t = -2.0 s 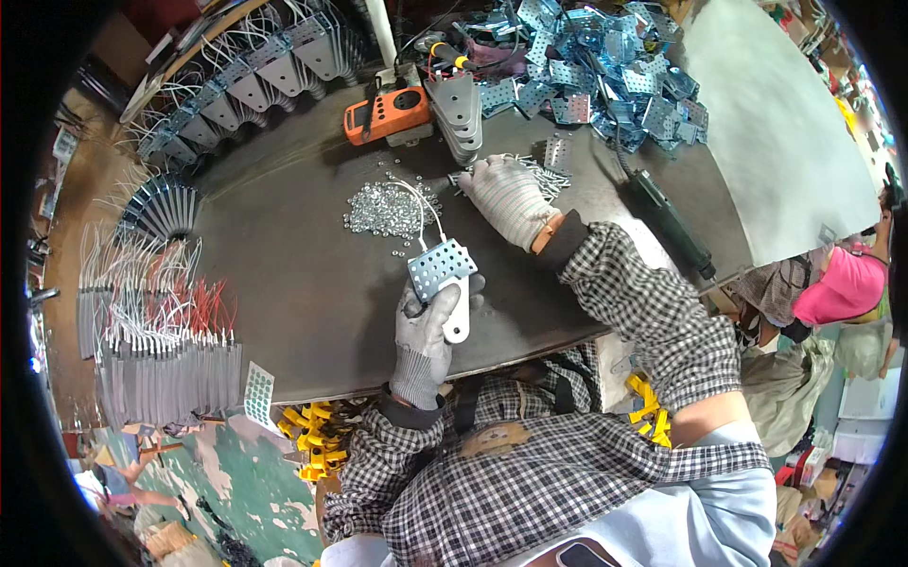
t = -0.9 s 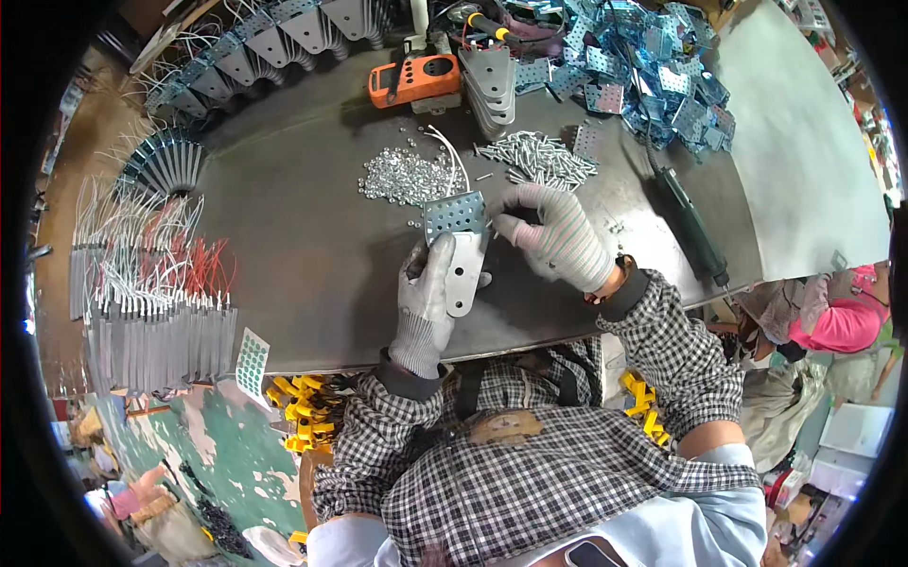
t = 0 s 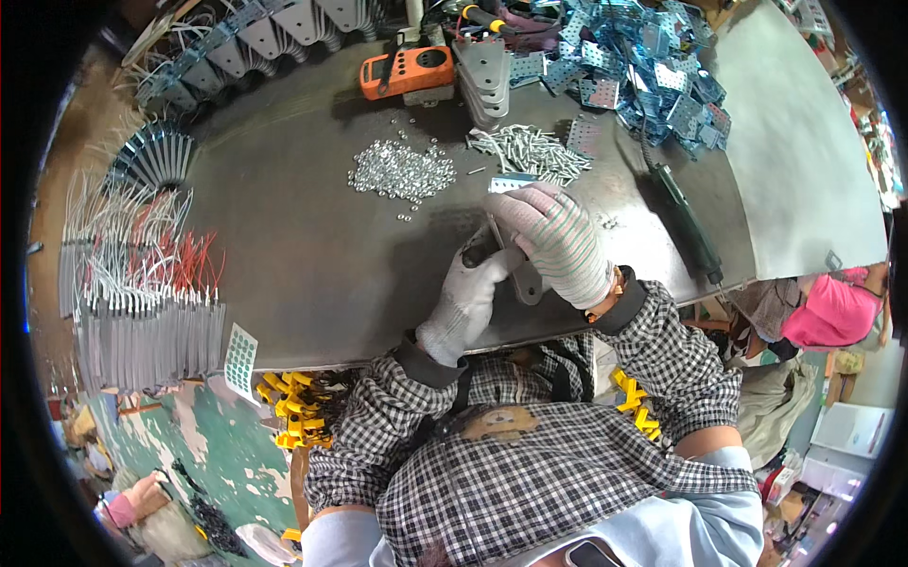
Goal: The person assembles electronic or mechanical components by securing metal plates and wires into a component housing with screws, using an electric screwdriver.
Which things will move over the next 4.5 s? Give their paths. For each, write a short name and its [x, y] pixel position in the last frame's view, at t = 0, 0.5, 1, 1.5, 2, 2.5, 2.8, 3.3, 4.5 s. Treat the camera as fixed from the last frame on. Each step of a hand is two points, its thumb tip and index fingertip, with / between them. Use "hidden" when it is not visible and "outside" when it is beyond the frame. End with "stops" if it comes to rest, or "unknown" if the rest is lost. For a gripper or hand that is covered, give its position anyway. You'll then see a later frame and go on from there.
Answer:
dark green electric screwdriver: [687, 221] [687, 221] [687, 221] [687, 221] [687, 221] [687, 221] [687, 221] [687, 221] [657, 212]
grey tapered plate assembly with wires: [516, 241] [660, 186] [579, 221] [541, 230] [531, 236] [490, 246] [494, 238] [493, 237] [497, 251]
blue perforated metal bracket: [583, 135] [586, 133] [571, 182] [514, 201] [502, 203] [483, 213] stops
left hand: [507, 241]/[517, 224] [577, 134]/[556, 120] [545, 174]/[541, 160] [501, 190]/[492, 168] [488, 194]/[484, 188] [484, 188]/[478, 190] [391, 207]/[388, 195] [464, 238]/[466, 230] [477, 239]/[484, 218]
right hand: [517, 234]/[494, 202] [647, 225]/[677, 158] [604, 253]/[588, 178] [554, 261]/[555, 179] [555, 278]/[520, 197] [493, 283]/[507, 210] [500, 280]/[514, 208] [499, 282]/[509, 209] [671, 194]/[661, 178]

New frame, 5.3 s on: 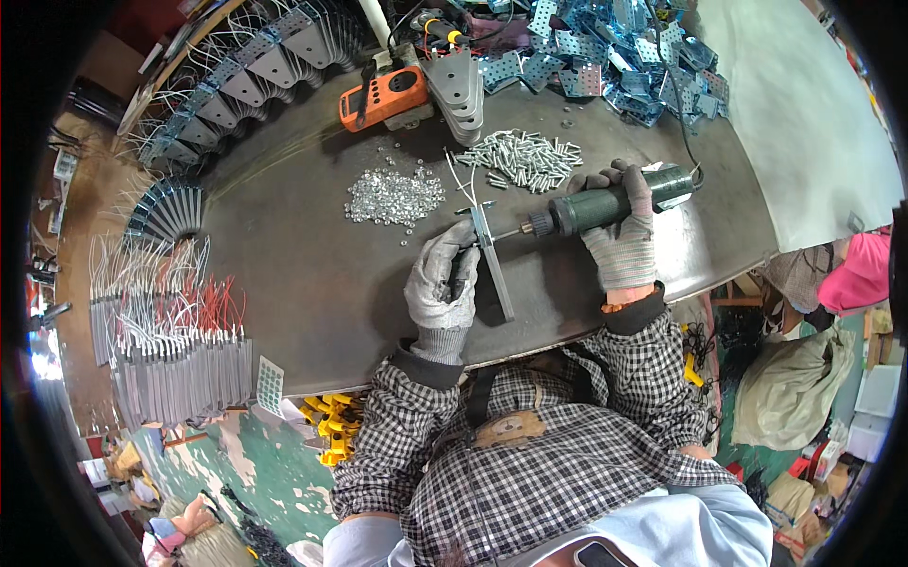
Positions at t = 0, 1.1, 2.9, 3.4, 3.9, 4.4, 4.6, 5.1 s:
dark green electric screwdriver: [616, 201] [605, 197] [595, 206] [595, 208] [596, 207] [594, 195] [593, 188] [685, 151]
grey tapered plate assembly with wires: [491, 261] [488, 268] [473, 247] [473, 247] [468, 245] [464, 250] [463, 246] [451, 271]
blue perforated metal bracket: [475, 224] [465, 233] [476, 279] [476, 280] [472, 282] [466, 288] [467, 285] hidden
left hand: [472, 255]/[461, 224] [461, 231]/[478, 239] [422, 235]/[434, 246] [459, 260]/[452, 248] [457, 243]/[462, 250] [430, 240]/[448, 233] [443, 238]/[457, 240] [420, 290]/[455, 261]
right hand: [631, 173]/[625, 172] [643, 176]/[605, 145] [629, 177]/[606, 166] [630, 179]/[611, 173] [630, 177]/[609, 171] [615, 162]/[604, 168] [611, 162]/[598, 156] [665, 169]/[675, 152]

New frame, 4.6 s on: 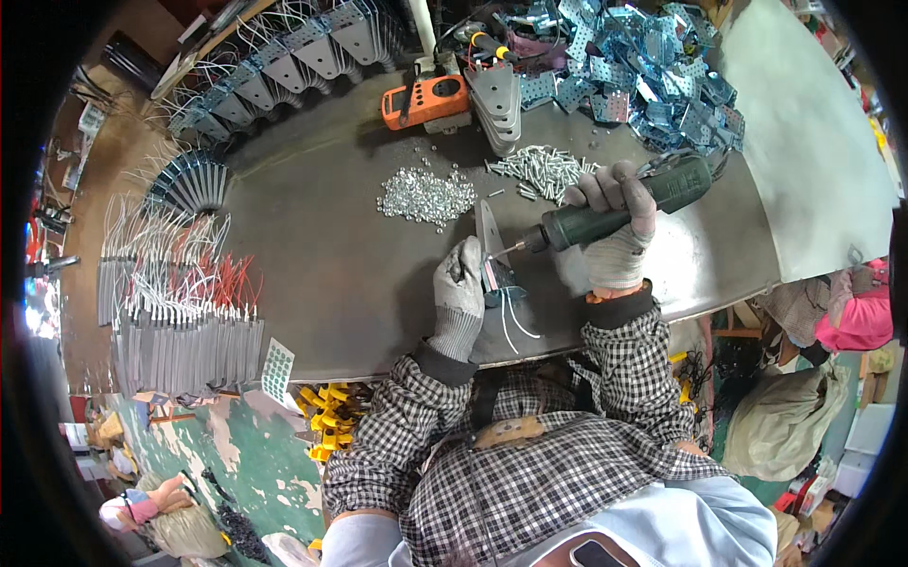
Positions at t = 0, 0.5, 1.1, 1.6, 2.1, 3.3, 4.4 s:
dark green electric screwdriver: [621, 207] [702, 182] [682, 217] [699, 236] stops
grey tapered plate assembly with wires: [491, 252] [476, 274] [323, 193] [314, 200] stops
grey tapered plate assembly with wires: hidden hidden hidden hidden [244, 205] [446, 271] [446, 268]
left hand: [473, 242]/[485, 246] [444, 290]/[481, 265] [342, 202]/[311, 178] [173, 347]/[153, 338] [224, 280]/[235, 234] [441, 255]/[454, 246] [435, 257]/[450, 245]
right hand: [638, 185]/[627, 179] [683, 198]/[692, 183] [652, 206]/[660, 177] [585, 234]/[587, 208] [634, 111]/[626, 97] [540, 200]/[536, 190] [494, 185]/[496, 181]

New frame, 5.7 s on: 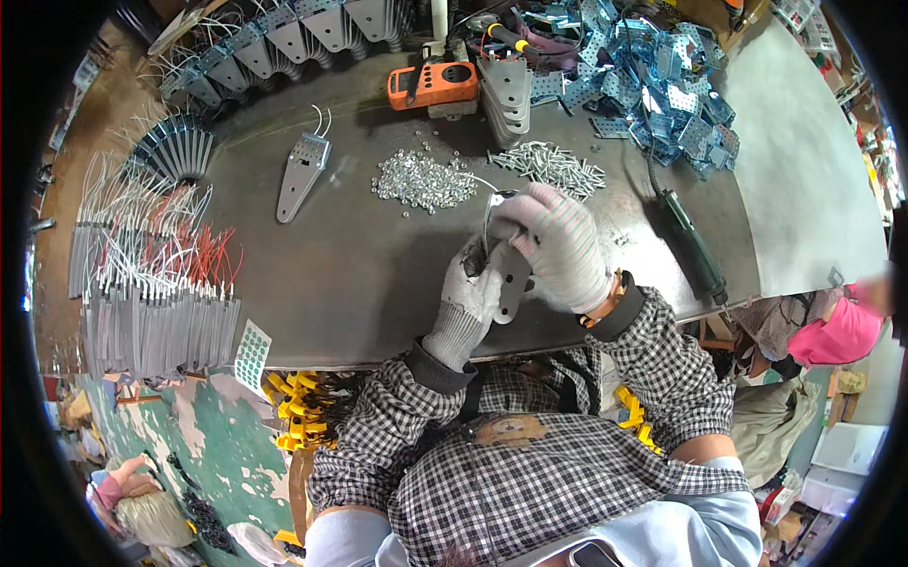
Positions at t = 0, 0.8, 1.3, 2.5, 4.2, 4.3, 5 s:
dark green electric screwdriver: [692, 245] [692, 245] [692, 245] [692, 245] [716, 226] [729, 221] [634, 224]
grey tapered plate assembly with wires: [506, 266] [703, 229] [563, 236] [511, 257] stops
blue perforated metal bracket: hidden [629, 126] [527, 215] [503, 231] [499, 221] stops
left hand: [503, 251]/[512, 235] [632, 134]/[614, 134] [505, 207]/[506, 198] [503, 208]/[497, 214] [492, 250]/[506, 225] stops
right hand: [506, 232]/[505, 216] [698, 240]/[709, 196] [578, 273]/[569, 197] [512, 291]/[525, 222] [704, 237]/[710, 214] [713, 231]/[714, 209] [654, 202]/[646, 196]

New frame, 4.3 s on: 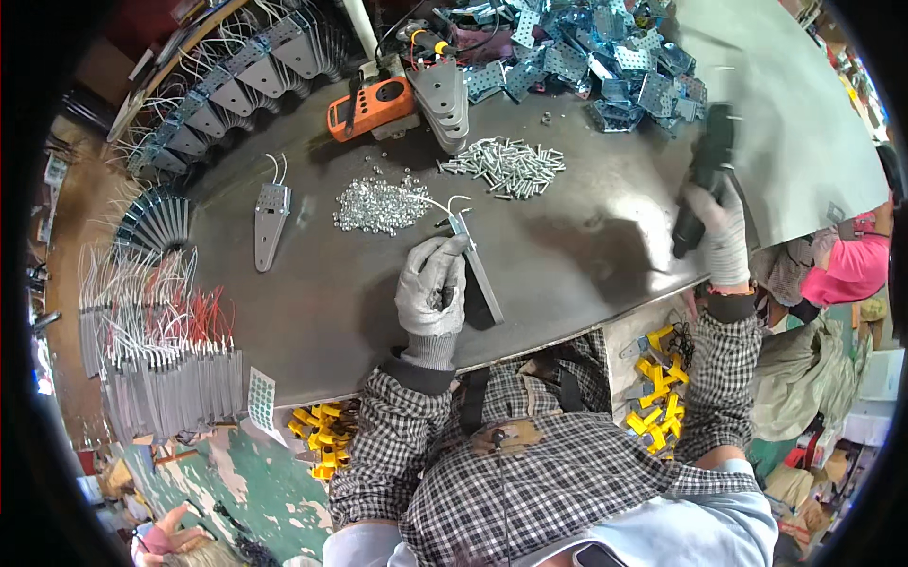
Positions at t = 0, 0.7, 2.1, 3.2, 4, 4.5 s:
dark green electric screwdriver: [705, 177] [596, 203] [581, 198] [579, 209] stops
grey tapered plate assembly with wires: [477, 266] [477, 268] [465, 275] [459, 254] stops
blue perforated metal bracket: [457, 230] [457, 234] [441, 243] [462, 288] stops
left hand: [456, 260]/[461, 233] [455, 262]/[458, 237] [426, 224]/[445, 241] [458, 273]/[442, 236] [406, 262]/[411, 253] [420, 246]/[420, 240]
right hand: [689, 192]/[688, 167] [614, 175]/[606, 170] [611, 181]/[585, 157] [601, 183]/[585, 167] stops

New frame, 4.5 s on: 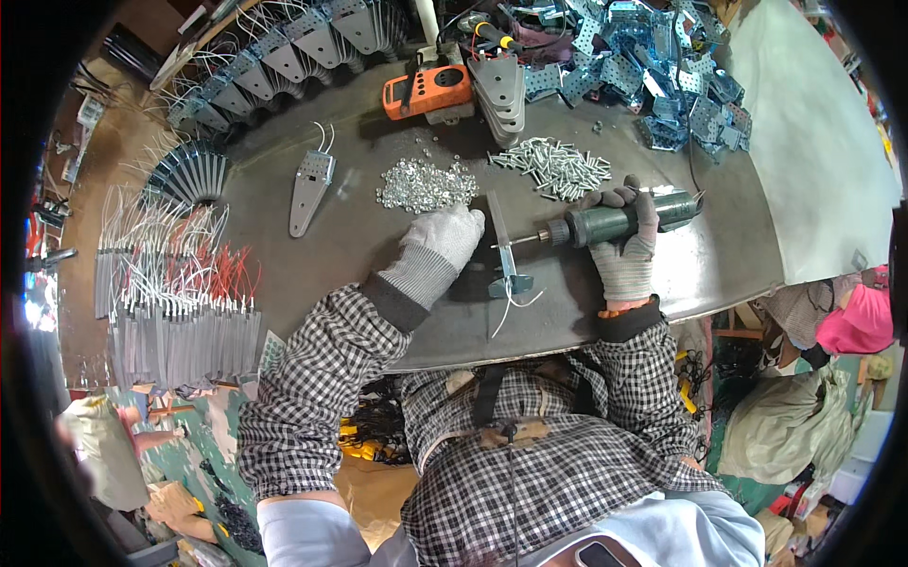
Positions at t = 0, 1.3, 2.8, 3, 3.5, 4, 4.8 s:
dark green electric screwdriver: [623, 221] [623, 221] [632, 203] [633, 203] [677, 168] [699, 222] [699, 222]
grey tapered plate assembly with wires: [504, 245] [501, 244] [487, 245] [486, 247] [467, 268] [300, 178] [307, 193]
blue perforated metal bracket: [501, 279] [497, 281] [485, 282] [482, 285] hidden hidden hidden
left hand: [460, 233]/[460, 228] [481, 258]/[476, 238] [471, 230]/[486, 240] [468, 234]/[476, 245] [454, 263]/[489, 237] [313, 197]/[279, 164] [107, 284]/[89, 275]
right hand: [647, 198]/[632, 181] [644, 201]/[633, 185] [638, 186]/[633, 189] [629, 184]/[619, 171] [667, 201]/[688, 177] [644, 212]/[654, 187] [604, 216]/[605, 195]

